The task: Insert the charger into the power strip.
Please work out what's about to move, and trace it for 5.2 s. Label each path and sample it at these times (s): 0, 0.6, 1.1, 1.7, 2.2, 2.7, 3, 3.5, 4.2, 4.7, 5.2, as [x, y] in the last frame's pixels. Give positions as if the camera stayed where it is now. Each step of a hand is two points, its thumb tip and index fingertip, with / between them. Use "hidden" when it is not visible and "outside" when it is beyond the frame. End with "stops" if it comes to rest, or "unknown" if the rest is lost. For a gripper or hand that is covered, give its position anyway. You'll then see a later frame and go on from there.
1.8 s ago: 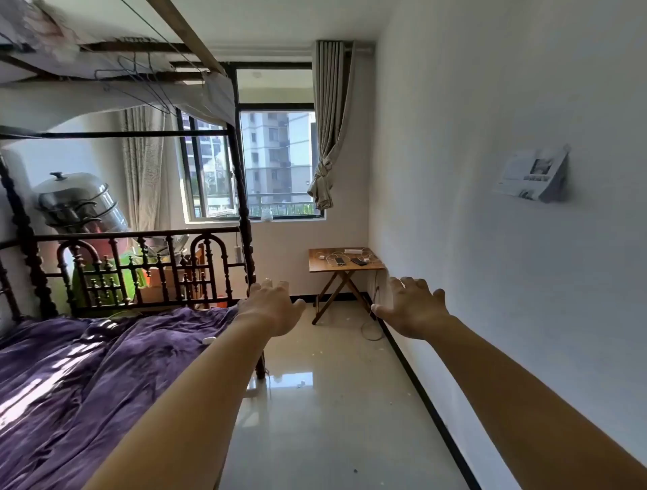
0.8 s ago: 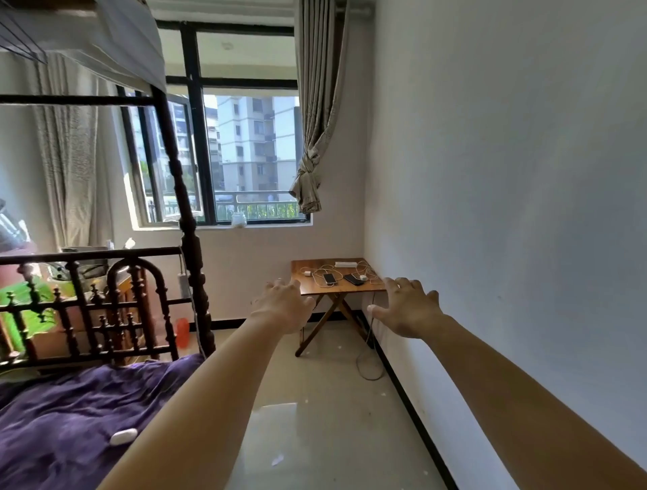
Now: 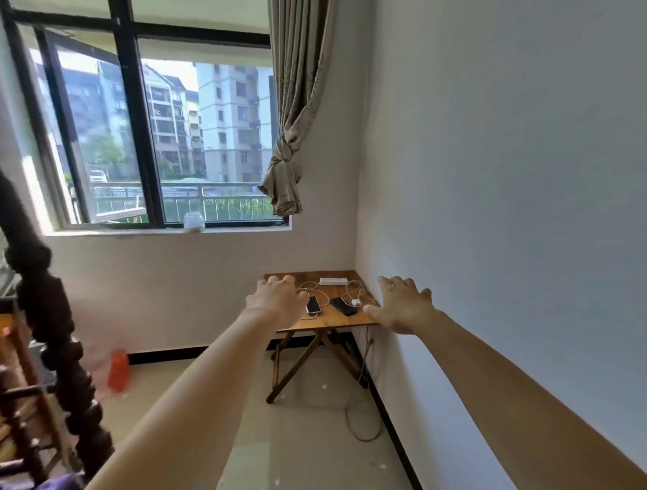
white charger adapter: [356, 302] [356, 302] [356, 302] [356, 302] [356, 302] [354, 301] [354, 304] [343, 272] [338, 268] [340, 275] [338, 273]
white charging cable: [355, 292] [355, 292] [355, 292] [355, 292] [355, 292] [355, 292] [359, 291] [353, 275] [349, 274] stops
left hand: [304, 292]/[292, 283] [314, 245]/[310, 240] [331, 234]/[327, 232] [332, 240]/[330, 238] [334, 269]/[333, 270] [342, 292]/[344, 292] [342, 298]/[344, 297] [337, 276]/[339, 277] [335, 271]/[334, 272] [334, 285]/[333, 277] [334, 284]/[333, 277]
right hand: [365, 304]/[379, 274] [345, 250]/[355, 237] [352, 242]/[359, 234] [345, 246]/[351, 240] [346, 271]/[352, 271] [351, 299]/[354, 299] [351, 302]/[355, 300] [342, 269]/[342, 271] [339, 265]/[340, 267] [339, 272]/[343, 276] [334, 272]/[339, 272]

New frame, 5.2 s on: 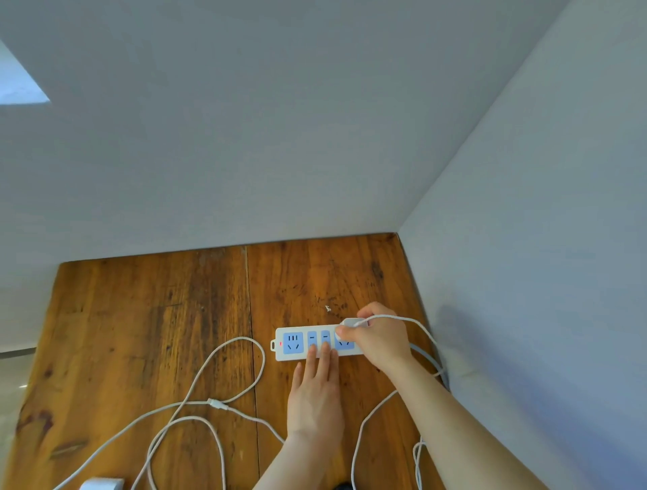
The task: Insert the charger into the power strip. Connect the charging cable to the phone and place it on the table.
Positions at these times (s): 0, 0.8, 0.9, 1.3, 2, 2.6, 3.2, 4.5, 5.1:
white charging cable: [394, 394] [375, 411] [373, 418] [432, 441] [424, 476] outside outside outside outside
left hand: [332, 388]/[330, 338] [334, 392]/[335, 340] [340, 396]/[337, 345] outside/[364, 465] outside outside outside outside outside
right hand: [335, 327]/[354, 319] [333, 328]/[361, 314] [333, 331]/[359, 325] [389, 460]/[404, 444] outside outside outside outside outside

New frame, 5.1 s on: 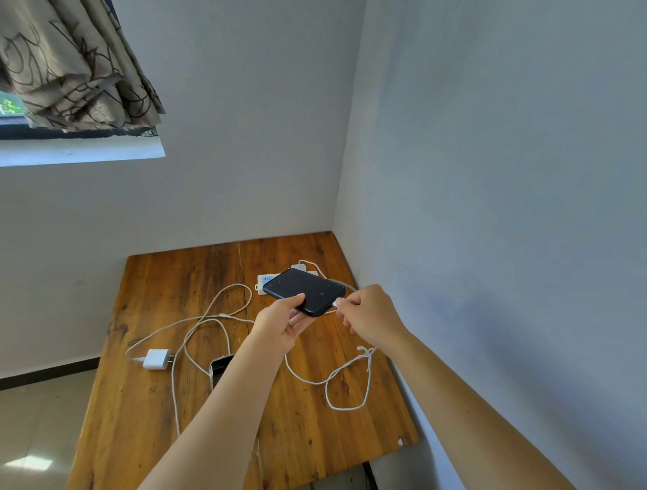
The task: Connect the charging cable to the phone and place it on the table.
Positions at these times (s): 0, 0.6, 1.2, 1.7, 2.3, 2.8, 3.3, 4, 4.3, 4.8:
black smartphone: [304, 291] [312, 282] [316, 280] [316, 281] [317, 285] [320, 295] [320, 292] [332, 356] [332, 359] [328, 352]
white charging cable: [339, 372] [346, 366] [347, 365] [346, 365] [346, 367] [341, 373] [343, 369] [360, 367] [361, 368] [299, 314]
left hand: [308, 299]/[296, 298] [305, 293]/[300, 285] [308, 288]/[310, 284] [307, 290]/[308, 284] [308, 294]/[310, 288] [313, 304]/[313, 298] [313, 303]/[311, 297] [326, 363]/[320, 362] [325, 365]/[318, 367] [274, 356]/[274, 357]
right hand: [336, 295]/[335, 314] [341, 310]/[336, 324] [341, 312]/[337, 324] [340, 315]/[336, 326] [340, 319]/[336, 331] [345, 330]/[342, 341] [354, 358]/[356, 360] [381, 395]/[377, 393] [373, 397]/[376, 398] [319, 370]/[323, 372]

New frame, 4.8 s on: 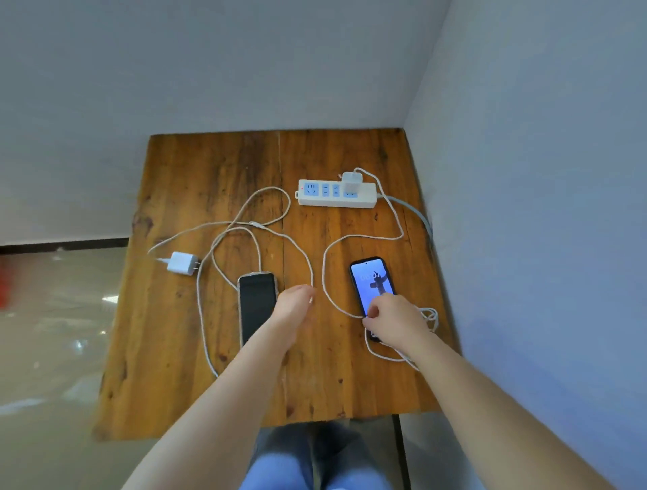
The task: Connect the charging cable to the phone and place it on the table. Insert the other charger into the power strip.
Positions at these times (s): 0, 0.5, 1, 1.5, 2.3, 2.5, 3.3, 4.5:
white charger adapter: [182, 263] [182, 263] [182, 264] [245, 200] [317, 166] [317, 167] [313, 174] [310, 178]
white charging cable: [241, 230] [241, 230] [241, 230] [225, 233] [251, 208] [250, 207] [248, 186] [244, 162]
left hand: [310, 288]/[309, 287] [172, 299]/[166, 287] [164, 325]/[159, 295] [265, 266]/[260, 237] [307, 225]/[304, 182] [303, 222]/[306, 185] stops
right hand: [362, 316]/[367, 318] [208, 281]/[213, 272] [171, 268]/[181, 251] [225, 203]/[248, 189] [313, 161]/[321, 162] [311, 162]/[321, 160] [301, 170]/[314, 167] [309, 169]/[317, 170]

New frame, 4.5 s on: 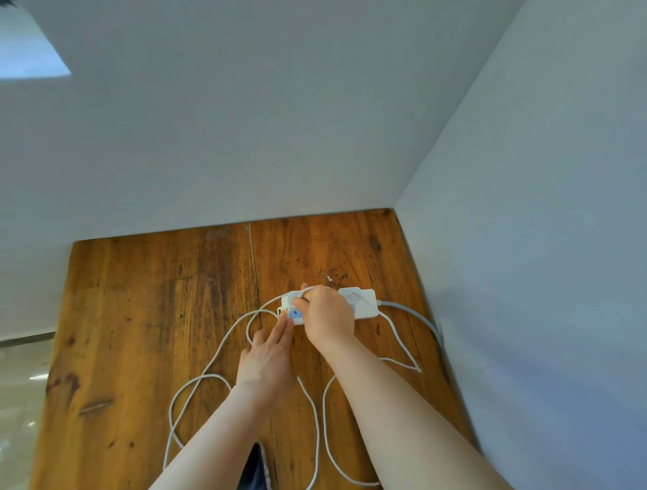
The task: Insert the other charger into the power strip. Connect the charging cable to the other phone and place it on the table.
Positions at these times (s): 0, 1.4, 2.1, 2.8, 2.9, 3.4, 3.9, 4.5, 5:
smartphone in clear case: [256, 470] [234, 469] outside [179, 485] [180, 484] outside outside outside outside
white charging cable: [214, 372] outside outside outside outside outside hidden hidden hidden
left hand: [290, 360]/[291, 310] outside outside outside outside outside outside outside outside
right hand: [297, 293]/[305, 286] outside outside [289, 396]/[293, 361] [284, 379]/[289, 342] [208, 455]/[215, 468] outside outside outside

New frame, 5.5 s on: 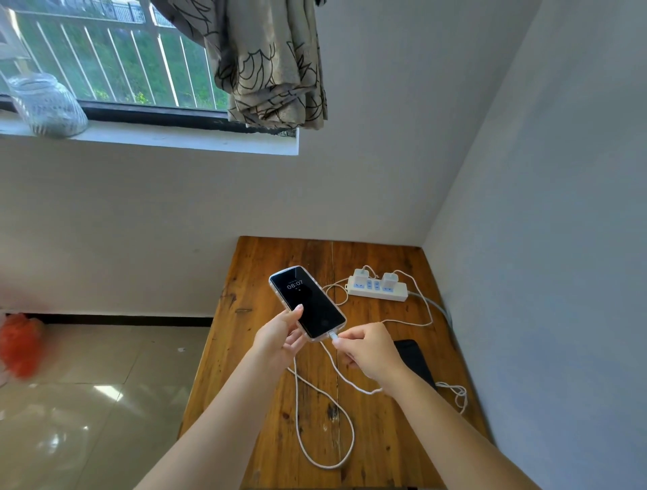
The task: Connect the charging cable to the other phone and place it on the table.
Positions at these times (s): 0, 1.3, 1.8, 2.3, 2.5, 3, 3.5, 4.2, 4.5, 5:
smartphone in clear case: [307, 302] [323, 308] [323, 309] [325, 310] [325, 310] [326, 309] stops
white charging cable: [323, 376] [331, 385] stops
left hand: [307, 312]/[298, 311] [313, 317]/[314, 315] [314, 317]/[316, 316] [315, 319]/[318, 318] [316, 319]/[319, 316] stops
right hand: [332, 339]/[329, 343] [345, 352]/[341, 351] [348, 350]/[344, 349] [348, 351]/[345, 352] [349, 350]/[347, 352] [350, 350]/[345, 350] [353, 350]/[348, 349] stops

